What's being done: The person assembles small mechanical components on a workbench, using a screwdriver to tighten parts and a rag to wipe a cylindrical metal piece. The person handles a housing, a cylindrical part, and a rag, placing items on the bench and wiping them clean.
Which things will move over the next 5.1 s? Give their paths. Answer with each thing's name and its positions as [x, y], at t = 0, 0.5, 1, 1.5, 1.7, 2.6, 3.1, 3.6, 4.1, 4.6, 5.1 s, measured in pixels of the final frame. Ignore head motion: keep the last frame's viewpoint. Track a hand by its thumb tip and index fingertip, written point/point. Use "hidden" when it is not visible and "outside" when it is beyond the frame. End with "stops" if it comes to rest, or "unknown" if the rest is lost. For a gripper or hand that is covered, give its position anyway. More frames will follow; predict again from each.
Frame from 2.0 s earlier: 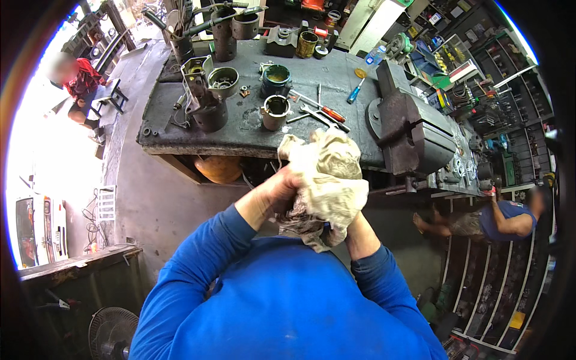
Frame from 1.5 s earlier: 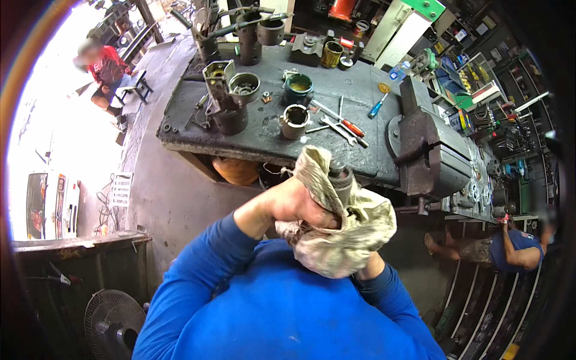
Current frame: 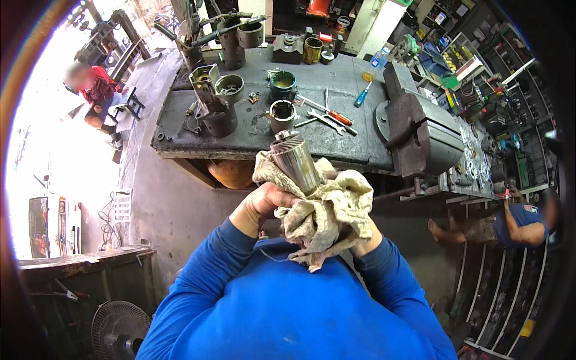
dirty cream rag: [322, 209] [306, 195] [314, 199] [322, 212] [317, 207] [324, 198] [342, 202] [332, 200] [329, 190] [298, 219] [303, 225]
cylindrical metal armature: [296, 163] [272, 152] [285, 152] [292, 166] [295, 165] [290, 143] [314, 154] [297, 156] [296, 146] [279, 175] [279, 180]
left hand: [299, 204]/[315, 179] [297, 155]/[296, 150] [306, 171]/[310, 156] [282, 184]/[312, 167] [283, 157]/[309, 149] [299, 143]/[311, 141] [306, 191]/[313, 177] [307, 150]/[296, 129] [312, 135]/[308, 124] [283, 169]/[295, 152] [272, 189]/[294, 156]
right hand: [319, 197]/[306, 178] [292, 187]/[299, 159] [313, 174]/[301, 153] [320, 176]/[305, 159] [324, 176]/[307, 158] [311, 190]/[309, 164] [331, 190]/[324, 169] [320, 187]/[315, 165] [304, 189]/[303, 162] [291, 189]/[277, 174] [297, 209]/[282, 204]

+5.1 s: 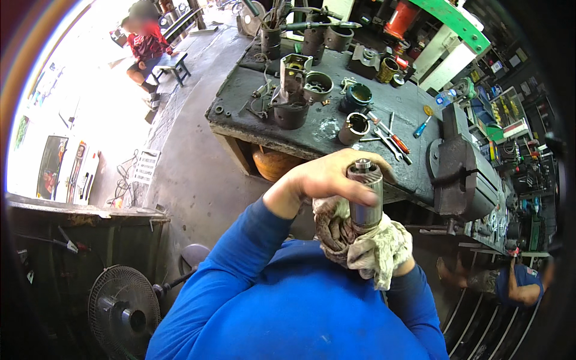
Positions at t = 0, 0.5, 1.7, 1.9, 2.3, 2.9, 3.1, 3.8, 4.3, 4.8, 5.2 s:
dirty cream rag: [369, 241] [364, 233] [377, 243] [363, 247] [377, 230] [395, 225] [396, 215] [416, 211] [391, 210] [409, 189] [417, 173]
cylindrical metal armature: [364, 196] [402, 195] [384, 194] [373, 189] [341, 176] [333, 179] [332, 184] [349, 182] [392, 186] [416, 147] [419, 122]
left hand: [371, 206]/[386, 178] [356, 143]/[329, 112] [396, 186]/[406, 169] [388, 181]/[389, 165] [320, 136]/[322, 143] [322, 148]/[318, 151] [322, 157]/[318, 157] [338, 152]/[335, 152] [398, 184]/[396, 166] [426, 156]/[421, 139] [434, 120]/[426, 112]
right hand: [369, 225]/[352, 217] [383, 224]/[371, 214] [361, 242]/[360, 219] [349, 244]/[348, 221] [381, 227]/[377, 204] [422, 223]/[410, 203] [422, 215]/[417, 198] [418, 251]/[418, 208] [379, 218]/[381, 202] [395, 185]/[397, 173] [403, 162]/[413, 146]

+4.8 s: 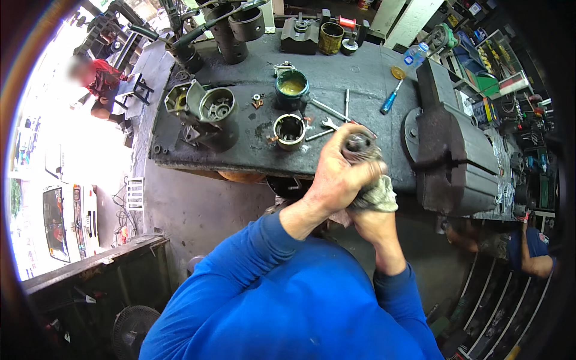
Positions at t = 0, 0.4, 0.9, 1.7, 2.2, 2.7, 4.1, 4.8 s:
dirty cream rag: [373, 193] [381, 171] [459, 94] [402, 121] stops
cylindrical metal armature: [361, 155] [365, 124] [293, 118] [316, 141] [324, 150] stops
left hand: [376, 169]/[371, 138] [383, 111]/[372, 97] [312, 100]/[302, 84] [331, 148]/[313, 130] [346, 189]/[350, 166] [403, 195]/[407, 183] [448, 185]/[442, 173] [407, 282]/[404, 285]
right hand: [343, 205]/[346, 187] [351, 172]/[364, 146] [442, 75]/[441, 60] [372, 210]/[373, 204] [383, 264]/[380, 267] [366, 286]/[363, 288] [511, 214]/[512, 212] [516, 183]/[517, 173]

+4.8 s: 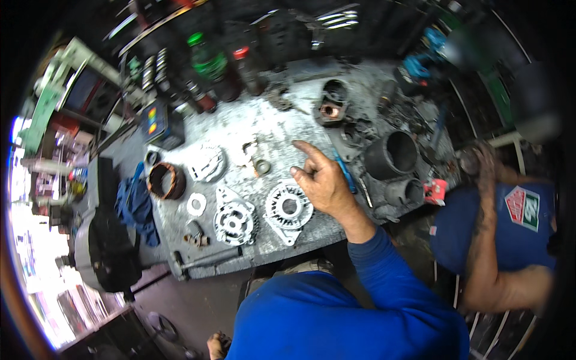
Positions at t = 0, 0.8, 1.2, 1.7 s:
left hand: [216, 330]/[218, 331] [250, 359]/[252, 358] [240, 354]/[243, 353] [198, 352]/[201, 351]
right hand: [292, 173]/[293, 145] [185, 320]/[174, 300] [154, 337]/[145, 321] [120, 327]/[118, 316]

